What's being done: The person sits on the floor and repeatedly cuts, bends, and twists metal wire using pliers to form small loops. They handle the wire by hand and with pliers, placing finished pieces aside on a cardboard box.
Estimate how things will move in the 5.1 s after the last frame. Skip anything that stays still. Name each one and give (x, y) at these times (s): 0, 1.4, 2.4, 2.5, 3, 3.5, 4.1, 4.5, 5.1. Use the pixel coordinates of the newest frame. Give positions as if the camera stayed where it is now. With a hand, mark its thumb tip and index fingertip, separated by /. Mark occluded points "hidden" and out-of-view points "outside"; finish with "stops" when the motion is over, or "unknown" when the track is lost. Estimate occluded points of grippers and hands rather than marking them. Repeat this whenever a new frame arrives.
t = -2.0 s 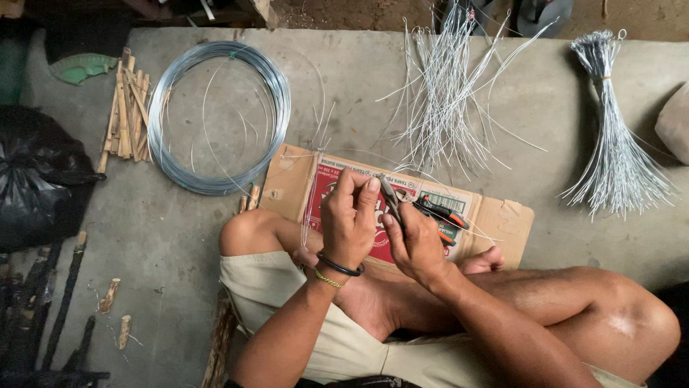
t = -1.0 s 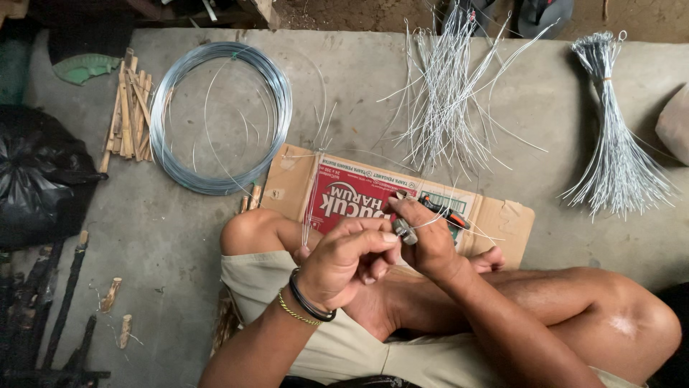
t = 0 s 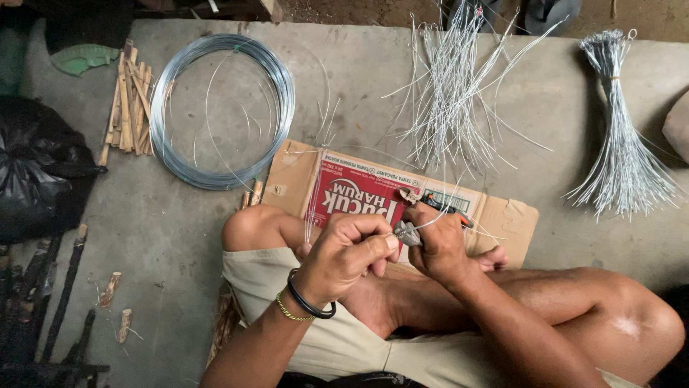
gray metal pliers: (407, 233) (416, 235) (417, 232) (411, 225) (394, 219) (387, 207) stops
thin looped wire piece: (422, 225) (421, 211) (424, 208) (414, 205) (381, 193) (365, 186) (389, 215) (458, 237) (366, 225)
left hand: (395, 239)/(391, 258) (399, 232)/(394, 239) (406, 228)/(400, 238) (397, 222)/(383, 232) (367, 210)/(367, 201) (350, 191)/(346, 195) (384, 224)/(377, 223) (463, 253)/(466, 238) (339, 198)/(345, 205)
right hand: (411, 229)/(406, 214) (405, 245)/(402, 240) (409, 238)/(411, 237) (403, 239)/(406, 235) (386, 234)/(389, 247) (383, 225)/(394, 220) (408, 225)/(426, 203) (460, 232)/(456, 226) (396, 238)/(389, 229)

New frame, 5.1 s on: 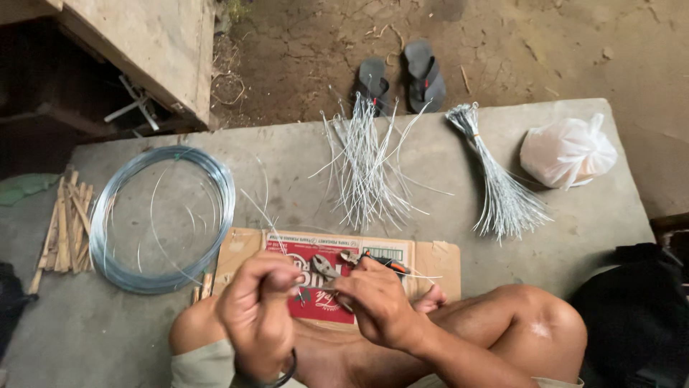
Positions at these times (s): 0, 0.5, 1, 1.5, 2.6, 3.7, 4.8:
orange and black wire cutters: (376, 263) (376, 263) (376, 263) (376, 263) (376, 263) (367, 256) (348, 267)
thin looped wire piece: (313, 288) (231, 290) (226, 309) (313, 311) (318, 236) (305, 241) (322, 252)
left hand: (284, 268)/(291, 273) (92, 306)/(111, 316) (113, 299)/(127, 302) (304, 324)/(311, 313) (265, 251)/(271, 241) (295, 263)/(301, 251) (316, 265)/(320, 254)
right hand: (344, 295)/(334, 288) (353, 279)/(345, 272) (332, 316)/(326, 310) (334, 327)/(325, 318) (377, 246)/(377, 231) (380, 275)/(382, 258) (349, 289)/(349, 272)

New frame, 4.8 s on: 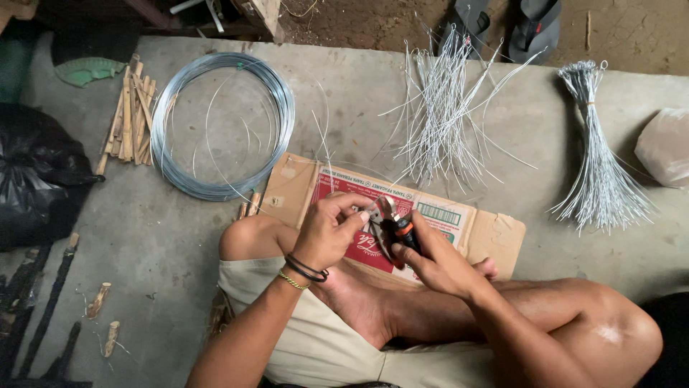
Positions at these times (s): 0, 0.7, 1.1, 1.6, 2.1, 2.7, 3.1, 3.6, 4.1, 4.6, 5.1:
orange and black wire cutters: (401, 226) (402, 228) (400, 228) (390, 230) (371, 250) (366, 252) (363, 252) (377, 265) stops
thin looped wire piece: (375, 205) (376, 213) (374, 214) (369, 214) (365, 216) hidden hidden hidden hidden hidden hidden
thin looped wire piece: hidden hidden hidden hidden hidden hidden hidden hidden (335, 185) (338, 186) (298, 182)
left hand: (366, 216)/(372, 206) (369, 220)/(376, 210) (370, 221)/(375, 209) (363, 223)/(369, 214) (361, 230)/(368, 230) (426, 199)/(461, 187) (316, 163)/(308, 147) (344, 190)/(347, 185) (353, 204)/(355, 198) (345, 210)/(344, 202) (238, 229)/(241, 220)
right hand: (396, 249)/(398, 232) (397, 248)/(411, 231) (388, 256)/(396, 238) (378, 251)/(380, 236) (375, 266)/(376, 237) (373, 264)/(370, 248) (375, 264)/(372, 248) (404, 216)/(407, 208) (415, 225)/(407, 205) (398, 223)/(401, 212) (358, 157)/(355, 147)

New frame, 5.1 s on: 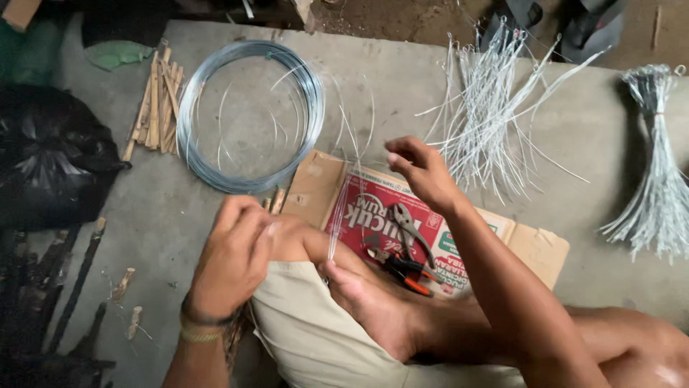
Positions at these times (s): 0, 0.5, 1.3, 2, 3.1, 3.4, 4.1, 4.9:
thin looped wire piece: (328, 183) (283, 187) (511, 179) (528, 215) (512, 250) (504, 237) (486, 246) (466, 230)
left hand: (266, 231)/(270, 221) (122, 286)/(122, 286) (408, 199)/(418, 169) (469, 219)/(475, 187) (484, 247)/(489, 222) (467, 239)/(475, 222) (476, 257)/(473, 226) (454, 245)/(447, 236)
right hand: (391, 157)/(387, 146) (376, 114)/(381, 105) outside (613, 242)/(618, 226) (548, 269)/(551, 251) (543, 255)/(548, 236) (519, 254)/(515, 244) (455, 273)/(478, 236)

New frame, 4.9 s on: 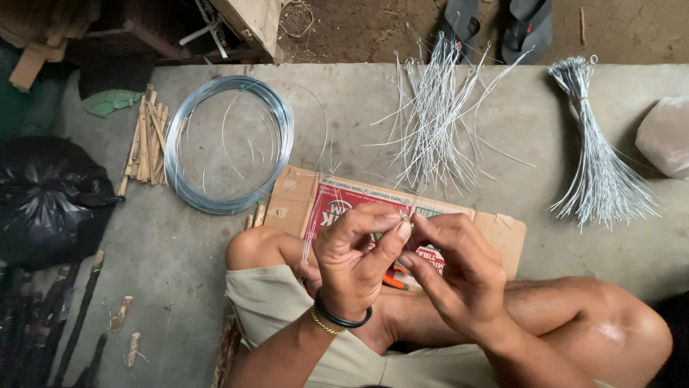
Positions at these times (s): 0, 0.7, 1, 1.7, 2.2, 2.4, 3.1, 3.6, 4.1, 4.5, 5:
thin looped wire piece: (410, 216) (425, 222) (431, 229) (426, 249) (421, 297) (418, 296) (428, 278) (431, 263) (420, 264) (427, 256) (415, 283)
left hand: (402, 231)/(393, 223) (427, 256)/(422, 227) (420, 240)/(413, 215) (423, 252)/(413, 235) (431, 310)/(427, 287) (429, 304)/(426, 282) (426, 283)/(412, 270) (420, 274)/(423, 260) (429, 276)/(416, 260) (429, 265)/(424, 258) (420, 292)/(427, 270)
right hand: (408, 256)/(417, 219) (437, 230)/(440, 224) (445, 235)/(446, 235) (432, 262)/(438, 262) (446, 295)/(440, 287) (444, 297)/(443, 290) (438, 279)/(441, 278) (451, 265)/(450, 264) (435, 271)/(437, 271) (437, 266)/(448, 264) (435, 286)/(432, 278)

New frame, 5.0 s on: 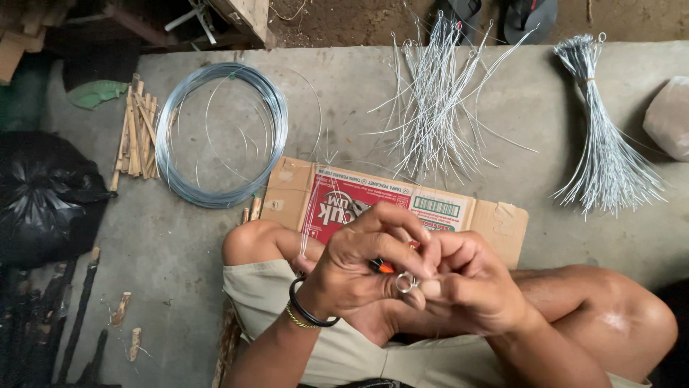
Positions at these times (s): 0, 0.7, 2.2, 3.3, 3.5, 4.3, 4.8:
thin looped wire piece: (409, 282) (415, 264) (387, 233) (338, 206) (342, 211) (359, 205) (358, 193)
left hand: (415, 293)/(422, 271) (413, 270)/(398, 268) (374, 247)/(377, 239) (331, 201)/(328, 207) (335, 207)/(333, 211) (350, 209)/(347, 215) (347, 202)/(343, 209)
right hand: (429, 285)/(427, 276) (422, 272)/(433, 265) (404, 240)/(398, 229) (368, 240)/(382, 214) (375, 236)/(383, 222) (372, 244)/(358, 221) (370, 236)/(391, 227)

